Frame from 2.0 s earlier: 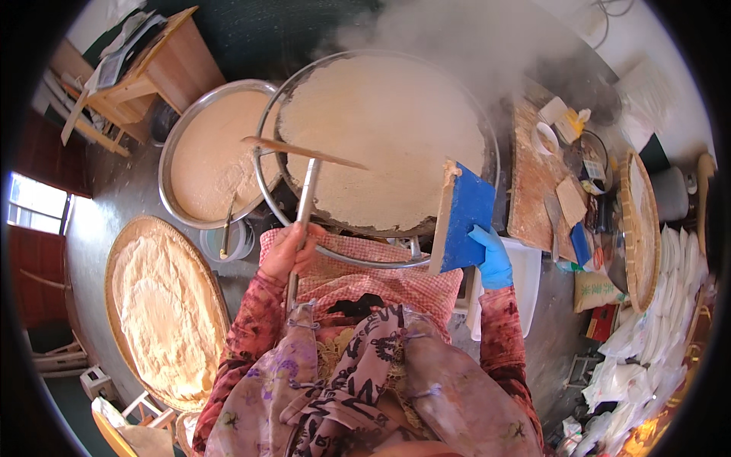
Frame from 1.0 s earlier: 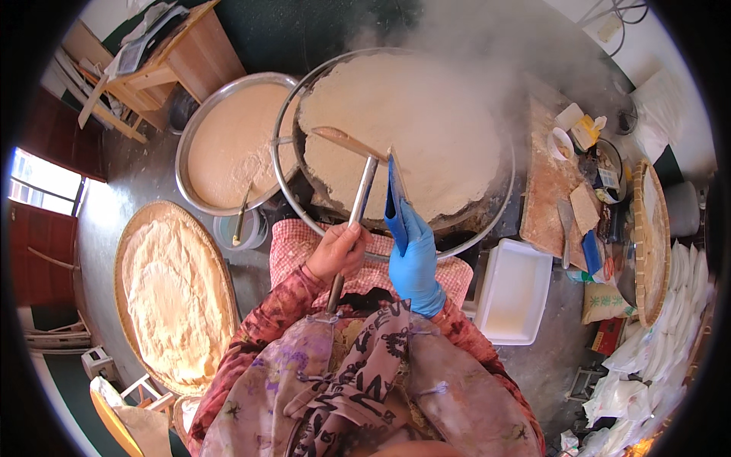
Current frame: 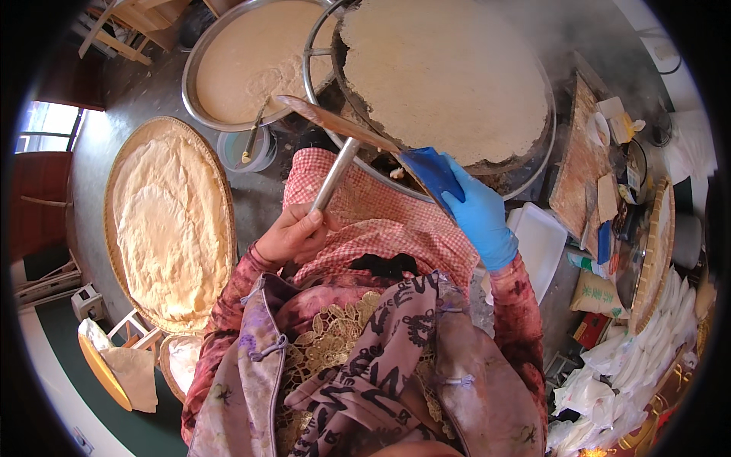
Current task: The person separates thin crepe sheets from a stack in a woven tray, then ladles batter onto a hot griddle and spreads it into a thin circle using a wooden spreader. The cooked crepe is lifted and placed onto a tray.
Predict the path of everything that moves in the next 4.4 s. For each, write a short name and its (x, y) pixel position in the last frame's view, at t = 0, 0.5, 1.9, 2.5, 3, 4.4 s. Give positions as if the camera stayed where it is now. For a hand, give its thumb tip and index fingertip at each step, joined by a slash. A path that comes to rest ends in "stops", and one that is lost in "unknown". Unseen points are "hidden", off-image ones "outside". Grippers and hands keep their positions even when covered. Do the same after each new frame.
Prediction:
T-shaped wooden spreader with metal handle: (342, 162) (340, 129) (520, 246) stops
blue plastic scraper: (432, 177) (477, 166) (516, 252) (544, 246) (533, 220) (380, 136)
left hand: (319, 211)/(336, 230) (317, 175)/(341, 197) (327, 124)/(332, 130) (369, 176)/(377, 177) (365, 183)/(371, 179) (300, 201)/(292, 197)
right hand: (448, 193)/(450, 155) (491, 177)/(490, 163) (527, 257)/(508, 254) (555, 250)/(542, 240) (544, 228)/(537, 221) (392, 151)/(387, 132)

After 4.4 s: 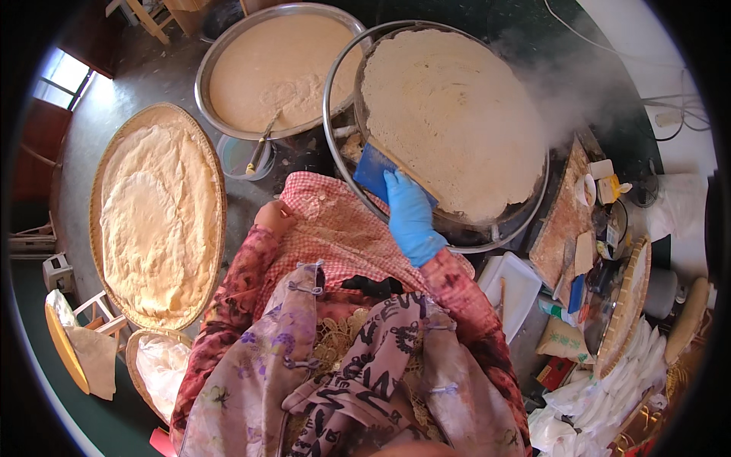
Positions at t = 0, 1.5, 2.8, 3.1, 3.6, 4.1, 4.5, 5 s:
blue plastic scraper: (386, 175) (380, 153) (377, 183) (366, 158) (364, 139) (363, 115) (363, 97) (370, 83)
large thin round crepe: (453, 123) (453, 121) (452, 123) (450, 120) (451, 118) (457, 114) (464, 111) (467, 108)
left hand: (294, 222)/(287, 216) (304, 165)/(301, 150) (360, 197)/(356, 194) (343, 154)/(346, 157) (391, 217)/(390, 224) (369, 194)/(371, 202) (347, 151)/(351, 161) (343, 157)/(351, 168)
right hand: (395, 191)/(393, 172) (387, 160)/(385, 150) (400, 208)/(396, 185) (389, 181)/(384, 161) (386, 158)/(383, 141) (383, 133)/(381, 118) (384, 111)/(383, 103) (388, 93)/(388, 94)

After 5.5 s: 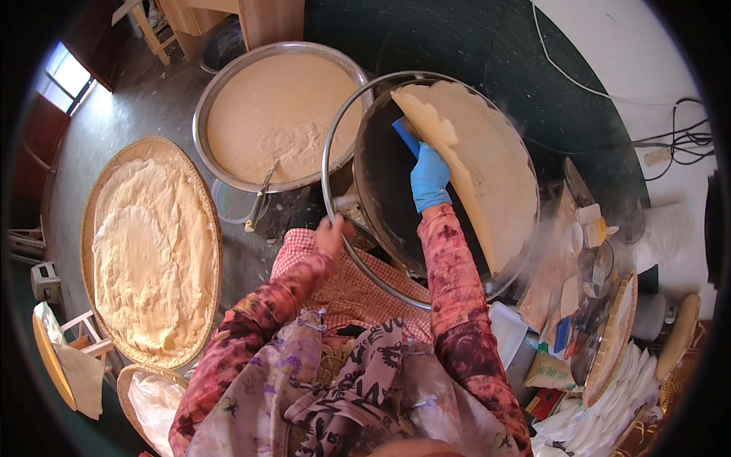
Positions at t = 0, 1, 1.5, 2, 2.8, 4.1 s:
blue plastic scraper: (407, 135) (418, 198) (423, 232) (458, 277) (497, 233) (411, 208)
large thin round crepe: (477, 166) (487, 156) (457, 170) (455, 170) (227, 215) (150, 275)
left hand: (340, 216)/(344, 222) (368, 290)/(374, 290) (348, 207)/(338, 170) (429, 229)/(427, 226) (144, 238)/(152, 229) (158, 333)/(165, 335)
right hand: (422, 153)/(422, 146) (470, 157)/(470, 154) (440, 244)/(448, 226) (464, 304)/(470, 283) (490, 261)/(504, 248) (423, 242)/(428, 221)

